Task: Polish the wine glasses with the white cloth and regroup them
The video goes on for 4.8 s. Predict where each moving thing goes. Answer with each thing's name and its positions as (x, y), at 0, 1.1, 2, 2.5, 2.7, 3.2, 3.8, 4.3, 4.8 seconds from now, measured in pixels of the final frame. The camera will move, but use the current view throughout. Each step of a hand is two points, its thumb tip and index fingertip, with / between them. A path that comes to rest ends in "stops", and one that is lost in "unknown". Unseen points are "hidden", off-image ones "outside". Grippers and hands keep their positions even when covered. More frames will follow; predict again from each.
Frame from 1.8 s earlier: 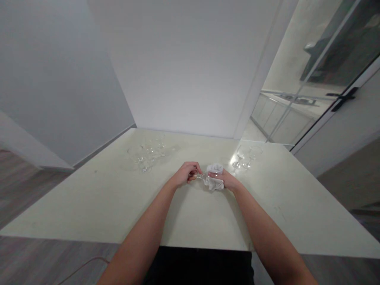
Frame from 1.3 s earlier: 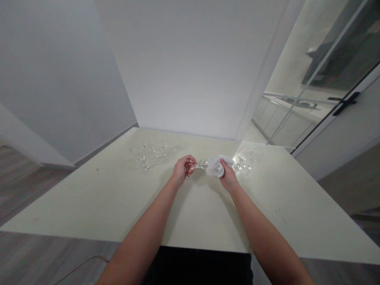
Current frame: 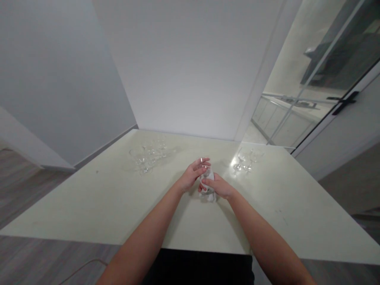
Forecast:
white cloth: (208, 187) (211, 175) (209, 181) (205, 176) (204, 175) (203, 176) (204, 176) (204, 177) (221, 166)
clear wine glass: (205, 169) (195, 159) (201, 159) (252, 168) (255, 168) (252, 172) (252, 172) (252, 171) (258, 170)
left hand: (207, 170)/(208, 160) (188, 155)/(189, 148) (210, 168)/(198, 148) (261, 177)/(257, 160) (264, 177)/(258, 161) (263, 197)/(252, 185) (262, 202)/(253, 185) (262, 198)/(253, 182) (228, 172)/(226, 159)
right hand: (201, 180)/(202, 184) (219, 162)/(211, 164) (206, 167)/(205, 171) (200, 174)/(202, 174) stops

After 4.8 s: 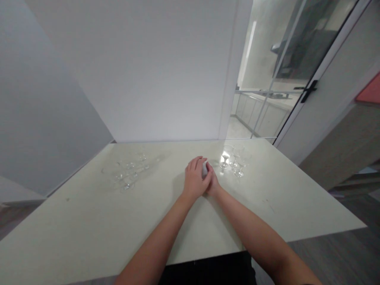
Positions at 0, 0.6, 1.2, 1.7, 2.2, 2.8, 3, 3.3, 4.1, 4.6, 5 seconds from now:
white cloth: (205, 169) (195, 170) (192, 172) (202, 167) (197, 170) (195, 174) (195, 172) (196, 171) (198, 173) (208, 170) (205, 171)
left hand: (213, 173)/(209, 161) (189, 165)/(187, 170) (182, 162)/(182, 165) (190, 164)/(198, 167) (197, 174)/(193, 162) (190, 165)/(189, 159) (188, 164)/(189, 158) (191, 165)/(190, 158) (188, 166)/(191, 159) (200, 178)/(202, 171) (198, 174)/(197, 175)

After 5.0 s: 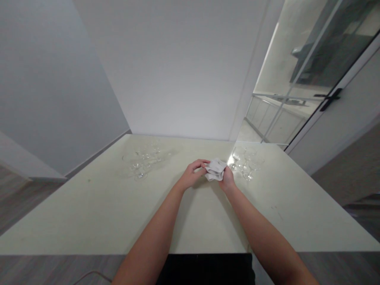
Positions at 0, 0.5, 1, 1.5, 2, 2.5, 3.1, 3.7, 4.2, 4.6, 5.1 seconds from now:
white cloth: (216, 169) (194, 168) (213, 170) (208, 167) (207, 168) (207, 171) (212, 167) (208, 172) (217, 164) stops
clear wine glass: (132, 165) (132, 165) (132, 165) (132, 165) (132, 162) (179, 166) (192, 169) (206, 167) (213, 168) stops
left hand: (209, 171)/(208, 172) (196, 161)/(197, 160) (211, 176)/(211, 170) (142, 154)/(104, 161) (143, 157)/(117, 159) (184, 158)/(171, 153) (197, 163)/(188, 157) (203, 168)/(205, 159) (213, 180)/(211, 173) (212, 178)/(209, 175) (213, 177)/(209, 177)
right hand: (220, 163)/(217, 163) (212, 167)/(200, 168) unknown

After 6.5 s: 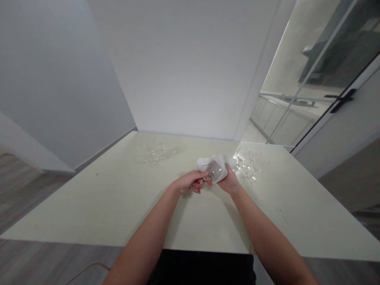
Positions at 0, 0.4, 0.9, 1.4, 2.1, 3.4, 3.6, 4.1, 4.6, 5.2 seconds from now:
white cloth: (217, 168) (217, 184) (217, 187) (217, 186) (216, 163) (206, 177) (209, 181) (207, 178) (208, 177) (210, 176)
clear wine glass: (211, 172) (212, 179) (212, 179) (212, 180) (211, 166) (202, 168) (205, 167) (202, 168) (201, 165) (192, 158)
left hand: (209, 173)/(211, 185) (210, 186)/(201, 187) (210, 185)/(203, 184) (211, 187)/(204, 184) (212, 172)/(208, 167) (203, 165)/(203, 161) (200, 162)/(207, 161) (206, 168)/(206, 159) (206, 167)/(205, 159) (189, 155)/(188, 150)
right hand: (221, 161)/(213, 162) (212, 181)/(211, 178) (212, 183)/(211, 181) (214, 185)/(210, 177) (221, 161)/(211, 160) (201, 183)/(200, 181) (203, 182)/(200, 184) (201, 183)/(199, 179) (204, 181)/(199, 175) (210, 169)/(205, 164)

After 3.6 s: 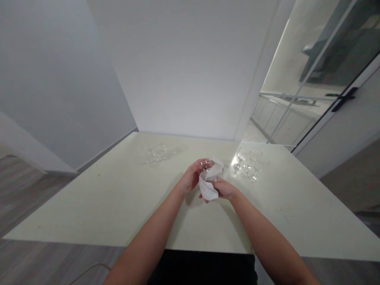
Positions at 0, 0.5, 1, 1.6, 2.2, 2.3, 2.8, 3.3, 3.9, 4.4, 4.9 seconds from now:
white cloth: (210, 181) (207, 179) (209, 177) (210, 177) (207, 185) (206, 191) (205, 210) (209, 211) (209, 210) (209, 210) (209, 199)
clear wine glass: (205, 168) (202, 168) (201, 166) (192, 159) (193, 160) (189, 159) (212, 168) (232, 167) (239, 167) stops
left hand: (200, 163)/(208, 161) (207, 169)/(206, 159) (207, 168)/(205, 159) (189, 156)/(188, 151) (201, 162)/(191, 150) (198, 160)/(189, 150) (217, 180)/(212, 165) (230, 182)/(230, 174) (234, 185)/(237, 179) (234, 191)/(237, 178) (224, 169)/(224, 167)
right hand: (203, 183)/(200, 185) (201, 183)/(200, 180) (204, 182)/(199, 176) (210, 169)/(206, 164) (202, 177)/(201, 176) (199, 193)/(197, 194) (197, 220)/(194, 222) (199, 217)/(198, 219) (199, 213)/(196, 212) (200, 214)/(196, 209) (201, 194)/(199, 196)

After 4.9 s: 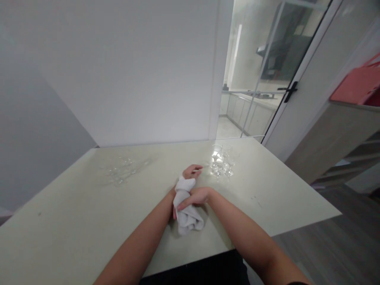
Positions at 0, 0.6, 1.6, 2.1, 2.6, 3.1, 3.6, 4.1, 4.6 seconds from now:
white cloth: (187, 207) (185, 185) (182, 180) (182, 177) (187, 176) (175, 176) (181, 173) (182, 173) (187, 168)
clear wine glass: (114, 173) (114, 173) (114, 173) (114, 173) (114, 173) (114, 173) (114, 173) (115, 177) (160, 171)
left hand: (200, 172)/(201, 169) (185, 177)/(182, 166) (188, 191)/(189, 188) (192, 187)/(197, 177) (192, 184)/(189, 168) (202, 193)/(195, 171) (135, 167)/(105, 168) (127, 170)/(102, 175) (163, 171)/(156, 161)
right hand: (177, 204)/(176, 206) (176, 186)/(174, 183) unknown

